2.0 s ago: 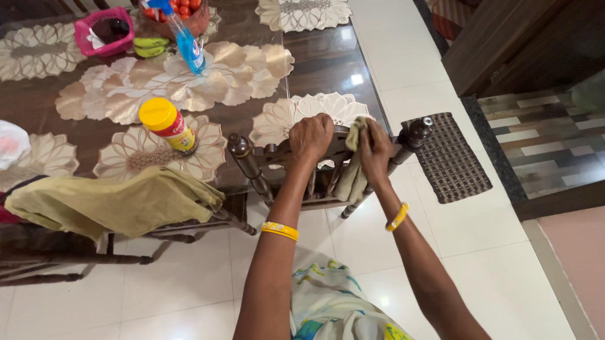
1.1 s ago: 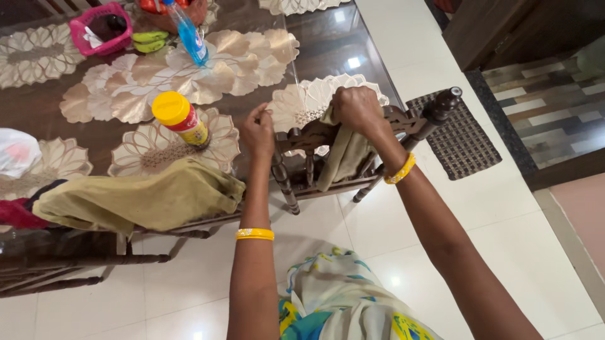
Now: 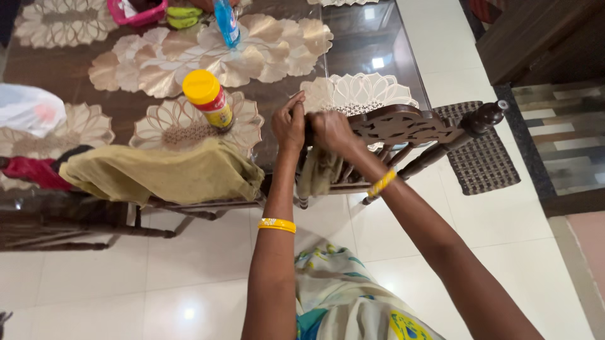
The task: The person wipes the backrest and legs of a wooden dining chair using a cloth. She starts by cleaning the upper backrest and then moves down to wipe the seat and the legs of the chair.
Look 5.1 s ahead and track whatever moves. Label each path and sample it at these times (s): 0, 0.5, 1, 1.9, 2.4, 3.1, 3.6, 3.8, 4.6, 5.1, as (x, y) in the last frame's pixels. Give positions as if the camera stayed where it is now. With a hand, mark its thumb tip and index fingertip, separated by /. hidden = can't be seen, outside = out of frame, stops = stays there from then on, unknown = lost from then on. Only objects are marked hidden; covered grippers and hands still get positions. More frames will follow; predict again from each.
small olive-green cleaning cloth: (318, 168) (313, 154) (301, 153) (300, 172) (309, 167) (303, 145) (290, 135) (302, 126) (322, 150) (304, 154)
left hand: (298, 103)/(302, 93) (288, 105)/(295, 93) (275, 119)/(283, 113) (282, 133)/(296, 119) (298, 121)/(302, 120) (297, 131)/(288, 115) (310, 140)/(303, 132) (302, 130)/(285, 116) (304, 134)/(287, 117) (298, 133)/(279, 119)
right hand: (322, 129)/(316, 121) (316, 144)/(309, 129) (293, 109)/(283, 99) (297, 153)/(282, 145) (315, 148)/(296, 139) (310, 117)/(302, 108) (291, 108)/(289, 105) (301, 134)/(305, 114) (310, 114)/(310, 113) (318, 155)/(310, 146)

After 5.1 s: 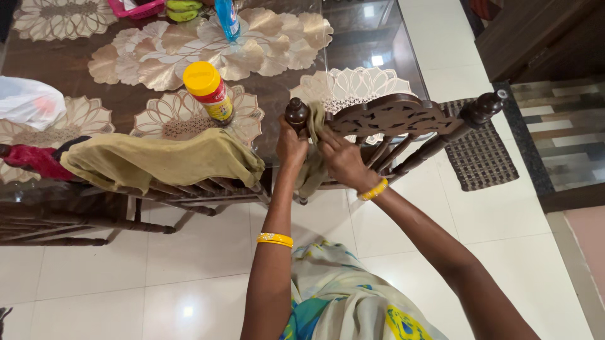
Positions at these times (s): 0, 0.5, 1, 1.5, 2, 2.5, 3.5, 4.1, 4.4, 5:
small olive-green cleaning cloth: (315, 151) (341, 170) (359, 181) (352, 175) (317, 192) (255, 151) (265, 138) (273, 162) (276, 163) (284, 175)
left hand: (308, 130)/(288, 115) (300, 123)/(277, 107) (352, 187)/(353, 179) (336, 176)/(335, 170) (298, 193)/(303, 183) (276, 138)/(267, 129) (271, 135)/(262, 128) (256, 122)/(265, 120) (268, 153)/(268, 147) (250, 136)/(260, 128)
right hand: (328, 152)/(321, 143) (354, 149)/(353, 156) (368, 147)/(363, 151) (365, 141)/(362, 145) (339, 168)/(336, 166) (350, 101)/(354, 91) (365, 95)/(374, 111) (372, 100)/(378, 116) (369, 94)/(375, 109) (371, 96)/(376, 111)

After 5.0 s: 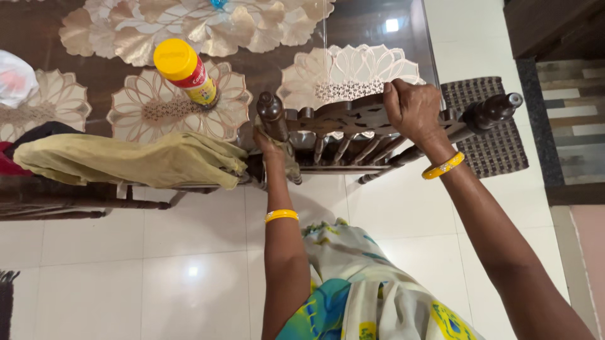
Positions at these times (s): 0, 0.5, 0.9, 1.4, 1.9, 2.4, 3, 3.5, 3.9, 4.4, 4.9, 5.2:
small olive-green cleaning cloth: (288, 162) (294, 153) (300, 146) (301, 138) (266, 151) (261, 144) (246, 145) (276, 155) (285, 163) (321, 181) (348, 193) (340, 195)
left hand: (249, 121)/(260, 111) (284, 139)/(286, 135) (267, 144)/(275, 124) (276, 123)/(280, 112) (268, 112)/(284, 115) (243, 93)/(254, 87) (241, 110)/(253, 105) (270, 137)/(278, 131) (252, 133)/(263, 126) (323, 169)/(325, 173) (321, 170)/(325, 169) (311, 186)/(312, 178)
right hand: (388, 82)/(393, 99) (391, 79)/(395, 93) (395, 77)/(400, 96) (390, 73)/(395, 91) (370, 70)/(374, 89) (378, 73)/(380, 88) (374, 61)/(380, 80) (387, 63)/(388, 81) (377, 70)/(382, 88) (375, 60)/(375, 62) (345, 175)/(336, 172) (358, 188)/(349, 182)

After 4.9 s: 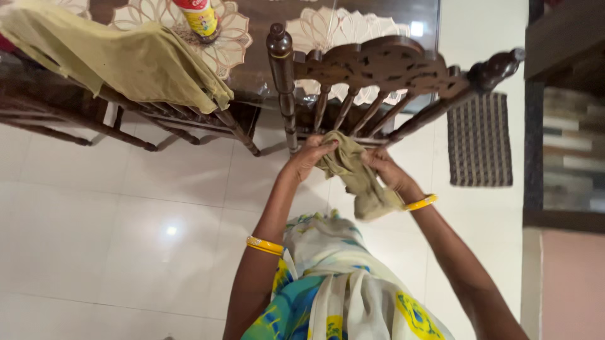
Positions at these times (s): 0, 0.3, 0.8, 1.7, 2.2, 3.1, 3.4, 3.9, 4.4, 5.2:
small olive-green cleaning cloth: (357, 172) (348, 173) (338, 158) (341, 109) (358, 148) (339, 132) (347, 140) (349, 144) (350, 147) (347, 150)
left hand: (338, 142)/(342, 144) (322, 158)/(324, 151) (312, 101)/(318, 94) (334, 123)/(328, 108) (315, 125)/(321, 116) (307, 124)/(310, 113) (322, 110)/(328, 97) (343, 89)/(360, 95) (343, 91)/(359, 93) (348, 91)/(343, 110)
right hand: (360, 153)/(351, 150) (368, 170)/(361, 163) (366, 153)/(360, 145) (366, 95)/(358, 90) (350, 144)/(354, 135) (333, 131)/(325, 117) (352, 147)/(352, 136) (353, 117)/(347, 114) (339, 152)/(344, 145) (332, 154)/(327, 151)

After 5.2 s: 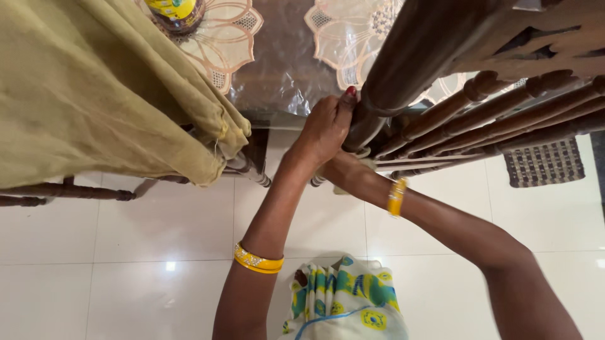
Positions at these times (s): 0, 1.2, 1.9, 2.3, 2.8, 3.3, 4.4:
small olive-green cleaning cloth: (357, 165) (366, 192) (356, 165) (426, 134) (348, 152) (367, 162) (367, 155)
left hand: (353, 92)/(346, 121) (339, 107)/(360, 100) (310, 107)/(331, 103) (287, 115)/(299, 100) (293, 110)/(335, 98) (304, 110)/(323, 93) (312, 117)/(313, 100)
right hand: (335, 175)/(327, 172) (359, 149)/(377, 128) (379, 163)/(382, 155) (380, 118)/(389, 112) (348, 136)/(352, 136) (368, 155)/(365, 149) (339, 150)/(325, 145)

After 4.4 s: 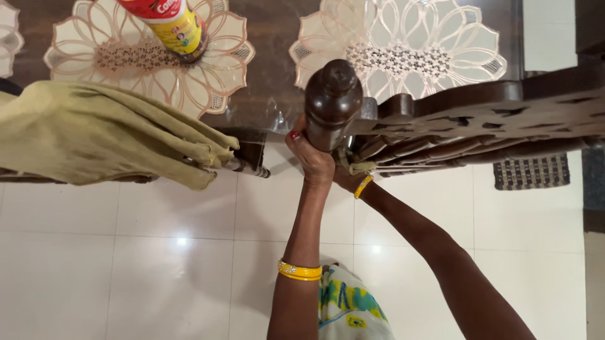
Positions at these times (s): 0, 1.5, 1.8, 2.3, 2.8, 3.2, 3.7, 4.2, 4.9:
small olive-green cleaning cloth: (354, 161) (402, 142) (393, 145) (369, 163) (362, 165) (387, 175) (375, 158) (359, 157) (412, 178)
left hand: (305, 131)/(307, 117) (282, 129)/(304, 115) (288, 126)/(308, 115) (292, 121)/(322, 96) (292, 117)/(317, 100) (289, 116)/(313, 103) (293, 117)/(316, 96) (289, 114)/(315, 107) (288, 125)/(278, 104)
right hand: (331, 155)/(319, 151) (402, 120)/(426, 110) (390, 121)/(406, 118) (363, 152)/(367, 146) (361, 153)/(366, 154) (380, 175)/(380, 161) (366, 163)/(361, 153) (351, 165)/(345, 154) (444, 184)/(454, 164)

